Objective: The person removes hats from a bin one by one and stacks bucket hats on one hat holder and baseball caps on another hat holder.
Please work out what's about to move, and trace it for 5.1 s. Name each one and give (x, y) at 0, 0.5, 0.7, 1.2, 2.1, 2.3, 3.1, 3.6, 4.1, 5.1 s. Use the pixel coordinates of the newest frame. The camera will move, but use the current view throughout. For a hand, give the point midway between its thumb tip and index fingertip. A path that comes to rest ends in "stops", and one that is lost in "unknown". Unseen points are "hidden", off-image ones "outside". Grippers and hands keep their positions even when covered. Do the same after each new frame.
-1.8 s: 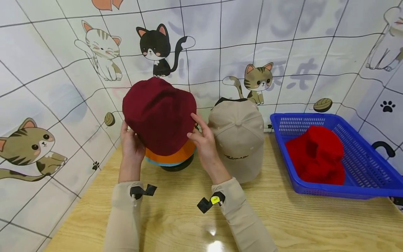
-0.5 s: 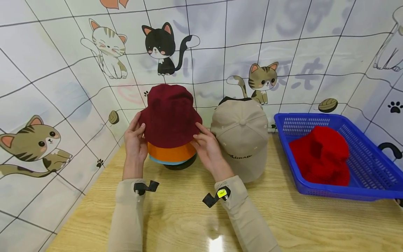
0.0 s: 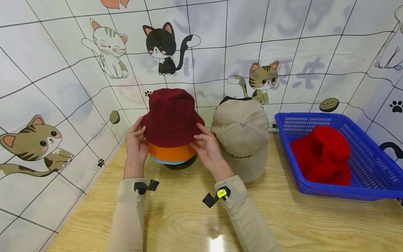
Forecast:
maroon bucket hat: (172, 118) (171, 121) (172, 122) (172, 127) (172, 130) stops
left hand: (146, 120) (145, 125) (145, 125) (149, 133) (151, 133) (152, 133) (145, 133) (133, 120) (159, 115) (267, 165)
right hand: (198, 129) (197, 133) (197, 134) (196, 137) (193, 140) (193, 141) (192, 139) (192, 130) (222, 124) (326, 122)

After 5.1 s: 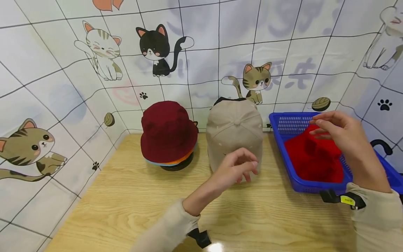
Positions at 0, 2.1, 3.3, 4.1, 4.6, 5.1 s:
bright red bucket hat: (315, 155) hidden (319, 146) (322, 147) (321, 147) (314, 146)
left hand: (261, 163) (302, 171) (303, 171) (303, 171) (302, 170) (294, 166)

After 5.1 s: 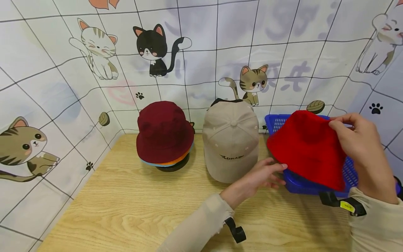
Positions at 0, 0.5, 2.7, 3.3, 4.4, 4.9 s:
bright red bucket hat: (309, 148) (304, 149) (294, 149) (299, 147) (322, 138) (320, 130)
left hand: (289, 167) (285, 162) (276, 160) (277, 162) (286, 146) (276, 135)
right hand: (333, 123) (325, 126) (321, 143) (322, 134) (362, 112) unknown

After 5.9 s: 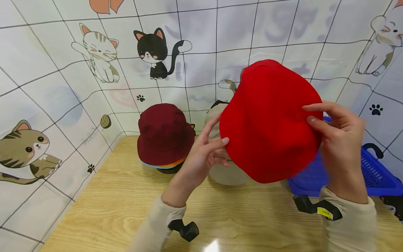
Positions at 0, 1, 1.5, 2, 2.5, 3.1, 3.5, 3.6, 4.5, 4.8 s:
bright red bucket hat: (271, 121) (212, 112) (199, 111) (192, 110) (180, 110) (168, 117) (164, 123) (164, 125) (160, 127) (161, 127)
left hand: (227, 126) (172, 114) (161, 110) (154, 110) (145, 110) (139, 115) (135, 119) (135, 120) (130, 120) (130, 121)
right hand: (310, 108) (249, 111) (236, 112) (229, 114) (216, 116) (198, 124) (192, 131) (191, 133) (188, 136) (189, 136)

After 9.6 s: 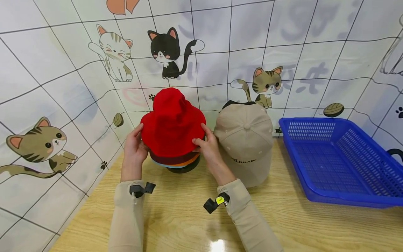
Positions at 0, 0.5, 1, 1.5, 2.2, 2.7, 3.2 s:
left hand: (147, 124) (146, 124) (148, 126) (148, 128) (149, 128) (152, 136) unknown

